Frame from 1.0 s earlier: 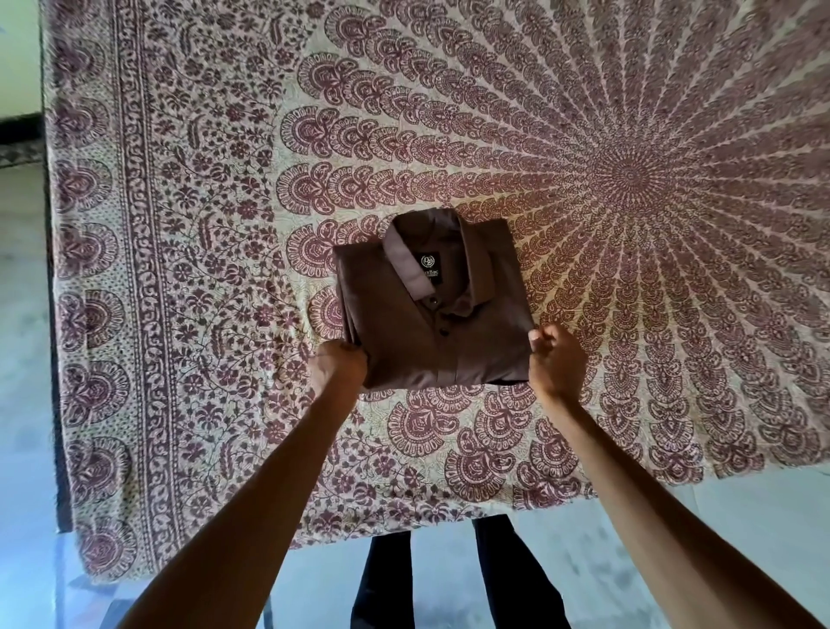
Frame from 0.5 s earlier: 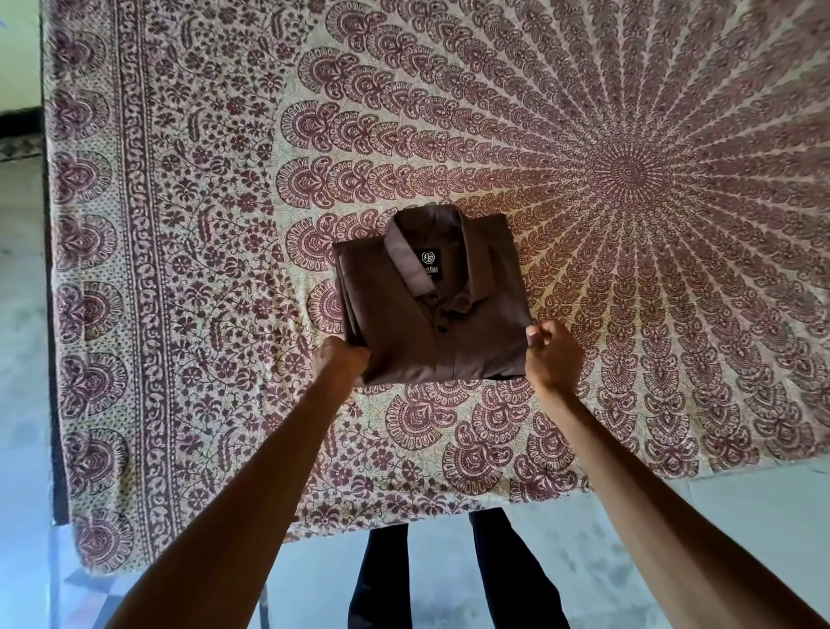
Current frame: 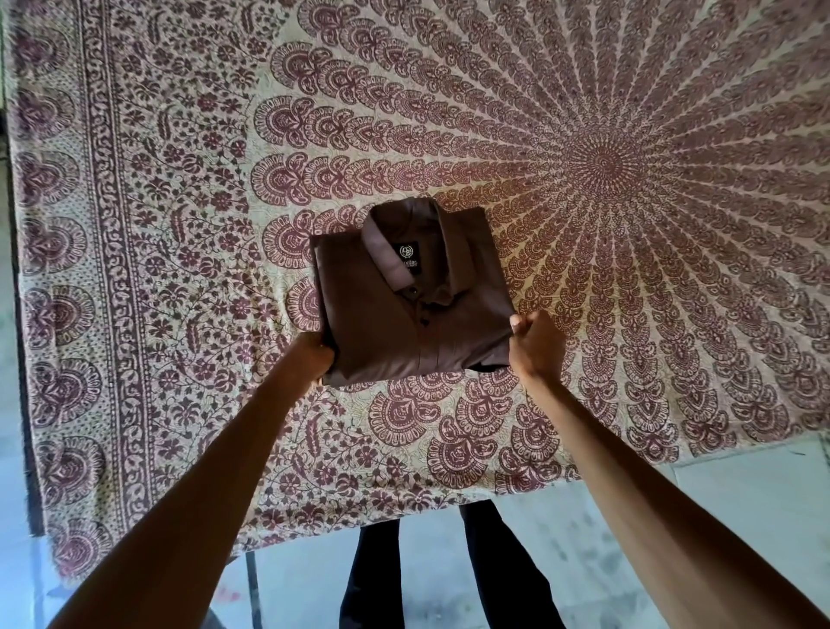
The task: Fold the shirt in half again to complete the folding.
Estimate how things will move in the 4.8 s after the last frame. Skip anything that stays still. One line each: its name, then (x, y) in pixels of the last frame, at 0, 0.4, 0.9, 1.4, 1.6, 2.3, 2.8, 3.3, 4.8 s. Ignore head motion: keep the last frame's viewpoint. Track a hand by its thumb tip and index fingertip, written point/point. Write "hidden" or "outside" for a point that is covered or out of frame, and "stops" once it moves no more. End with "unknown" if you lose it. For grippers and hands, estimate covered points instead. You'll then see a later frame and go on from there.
folded brown collared shirt: (412, 297) (410, 296) (409, 299) (408, 297) (408, 294) (408, 293) (409, 288) (403, 286) (136, 479)
left hand: (330, 356)/(334, 360) (323, 359)/(325, 346) (331, 340)/(329, 336) (323, 349)/(337, 352) (312, 343)/(326, 353) (308, 278)/(316, 292) (306, 237)/(297, 247) (316, 288)/(309, 302) (36, 481)/(43, 508)
right hand: (522, 317)/(523, 324) (502, 314)/(509, 325) (498, 313)/(502, 326) (496, 305)/(496, 312) (494, 298)/(494, 309) (493, 239)/(490, 255) (484, 215)/(484, 223) (470, 264)/(499, 265) (212, 454)/(252, 434)

